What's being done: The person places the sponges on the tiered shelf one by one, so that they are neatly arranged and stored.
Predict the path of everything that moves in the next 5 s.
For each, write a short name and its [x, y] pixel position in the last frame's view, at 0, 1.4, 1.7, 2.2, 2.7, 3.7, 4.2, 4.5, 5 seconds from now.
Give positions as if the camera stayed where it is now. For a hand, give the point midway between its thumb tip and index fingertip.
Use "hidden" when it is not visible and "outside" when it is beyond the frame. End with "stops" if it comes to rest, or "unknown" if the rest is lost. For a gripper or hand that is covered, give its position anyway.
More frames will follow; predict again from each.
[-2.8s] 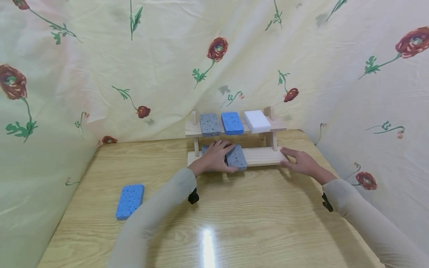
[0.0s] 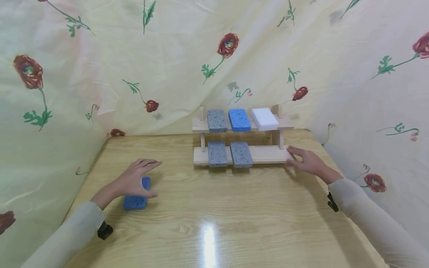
blue speckled sponge: [137, 198] [138, 193] [138, 193] [140, 191] [144, 187] [157, 175] [165, 174] [171, 172] [178, 168]
left hand: [166, 178] [147, 193] [147, 191] [149, 190] [152, 186] [164, 173] [173, 171] [179, 170] [187, 167]

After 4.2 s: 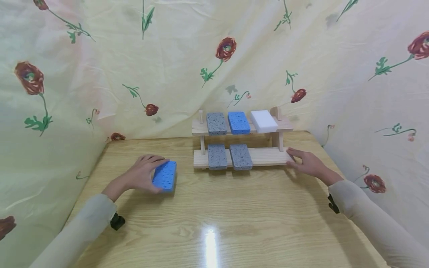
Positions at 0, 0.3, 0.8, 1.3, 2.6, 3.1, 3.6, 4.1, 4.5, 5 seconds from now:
blue speckled sponge: [165, 176] [171, 175] [178, 171] [188, 169] [216, 162] [226, 162] [234, 161] [242, 162] [250, 162] [260, 162]
left hand: [173, 174] [179, 173] [187, 170] [196, 167] [224, 161] [236, 161] [243, 160] [251, 160] [259, 161] [269, 160]

